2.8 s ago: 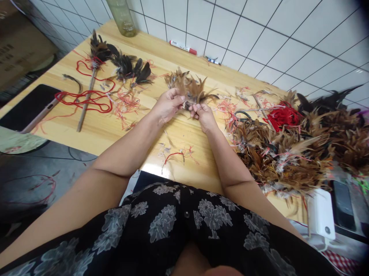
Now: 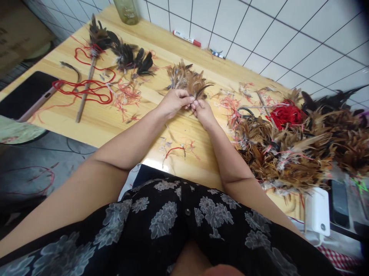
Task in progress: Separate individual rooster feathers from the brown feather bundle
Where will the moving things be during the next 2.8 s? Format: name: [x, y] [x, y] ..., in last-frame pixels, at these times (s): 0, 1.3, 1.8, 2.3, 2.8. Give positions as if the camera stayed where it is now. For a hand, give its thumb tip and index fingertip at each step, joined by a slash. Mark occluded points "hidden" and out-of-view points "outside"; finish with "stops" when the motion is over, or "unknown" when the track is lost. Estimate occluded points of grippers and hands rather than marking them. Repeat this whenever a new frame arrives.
small bunch of brown rooster feathers: [197, 87] [192, 85] [217, 80] [214, 83] [198, 84]
left hand: [201, 98]/[191, 103] [197, 100]/[190, 97] [186, 102]/[185, 97] [187, 99]/[184, 97] [195, 97]/[188, 94]
right hand: [189, 99]/[193, 108] [182, 99]/[193, 107] [203, 84]/[208, 98] [202, 86]/[207, 101] [190, 94]/[194, 104]

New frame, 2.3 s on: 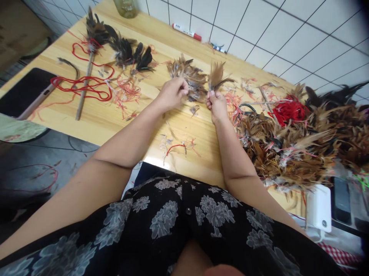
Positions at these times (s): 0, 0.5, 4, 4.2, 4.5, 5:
small bunch of brown rooster feathers: [216, 78] [199, 80] hidden [212, 79] [206, 80] [200, 82]
left hand: [187, 95]/[184, 93] [196, 93]/[189, 91] [188, 81]/[183, 84] [193, 80]/[185, 87] [201, 91]/[187, 94] [202, 98]/[189, 97]
right hand: [203, 82]/[208, 97] [191, 91]/[195, 100] unknown

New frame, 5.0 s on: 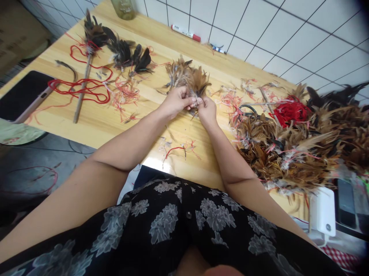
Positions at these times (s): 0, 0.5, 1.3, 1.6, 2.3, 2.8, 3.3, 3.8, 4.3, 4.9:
small bunch of brown rooster feathers: [199, 83] [196, 83] [200, 83] [199, 83] [194, 84] [194, 85] [191, 82] [192, 84] [201, 85] [208, 84]
left hand: [201, 99]/[189, 99] [198, 103]/[192, 97] [197, 100]/[192, 95] [195, 101]/[191, 100] [193, 103]/[190, 93] [196, 107]/[191, 96] [194, 103]/[188, 94] [194, 105]/[193, 94] [195, 96]/[190, 89] [204, 108]/[197, 106]
right hand: [193, 93]/[198, 105] [195, 96]/[196, 104] [195, 92]/[196, 104] [196, 92]/[195, 104] [184, 96]/[191, 107] [187, 100]/[192, 108] [184, 101]/[189, 107] [182, 99]/[189, 106] [187, 87]/[196, 103] [196, 81]/[199, 101]

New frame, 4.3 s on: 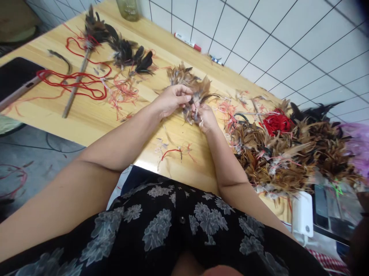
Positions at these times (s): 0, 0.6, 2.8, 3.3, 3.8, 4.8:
small bunch of brown rooster feathers: [200, 91] [207, 91] [199, 92] [189, 85] [181, 78] [184, 79]
left hand: [194, 101]/[189, 94] [201, 113]/[195, 110] [205, 110]/[193, 106] [195, 94]/[187, 99] [189, 82]/[181, 90] [194, 88]/[185, 94]
right hand: [187, 92]/[194, 108] [196, 87]/[197, 106] [194, 103]/[195, 108] [187, 103]/[189, 109] [191, 95]/[196, 101] [209, 89]/[201, 95]

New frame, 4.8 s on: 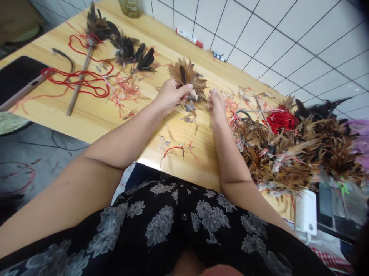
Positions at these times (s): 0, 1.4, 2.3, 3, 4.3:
small bunch of brown rooster feathers: [186, 77] [204, 94] [192, 84] [189, 79] [196, 82]
left hand: [195, 85]/[186, 91] [208, 112]/[199, 110] [208, 101]/[197, 90] [206, 101]/[192, 100] unknown
right hand: [211, 86]/[203, 93] [207, 81]/[193, 95] [188, 103]/[194, 107] [196, 99]/[191, 104] [190, 103]/[197, 106]

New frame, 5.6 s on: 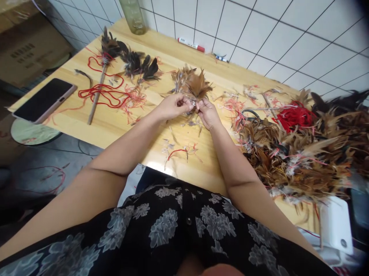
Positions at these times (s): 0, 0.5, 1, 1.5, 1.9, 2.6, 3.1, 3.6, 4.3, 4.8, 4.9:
small bunch of brown rooster feathers: [199, 87] [195, 86] [189, 86] [200, 79] [207, 78] [214, 77] [213, 74] [212, 73] [220, 69] [210, 68] [207, 73]
thin pale string: [192, 103] [191, 103] [191, 101] [191, 100] [192, 93] [193, 96] [194, 95] [190, 95] [198, 104] [194, 94] [194, 95]
left hand: [192, 109]/[188, 109] [191, 106]/[185, 107] [193, 103]/[188, 103] [190, 99]/[184, 101] [187, 89]/[178, 92] [181, 99]/[177, 98] [184, 101]/[186, 94] [181, 103]/[178, 99] [173, 88]/[161, 87] [194, 108]/[190, 105] [189, 103]/[185, 104]

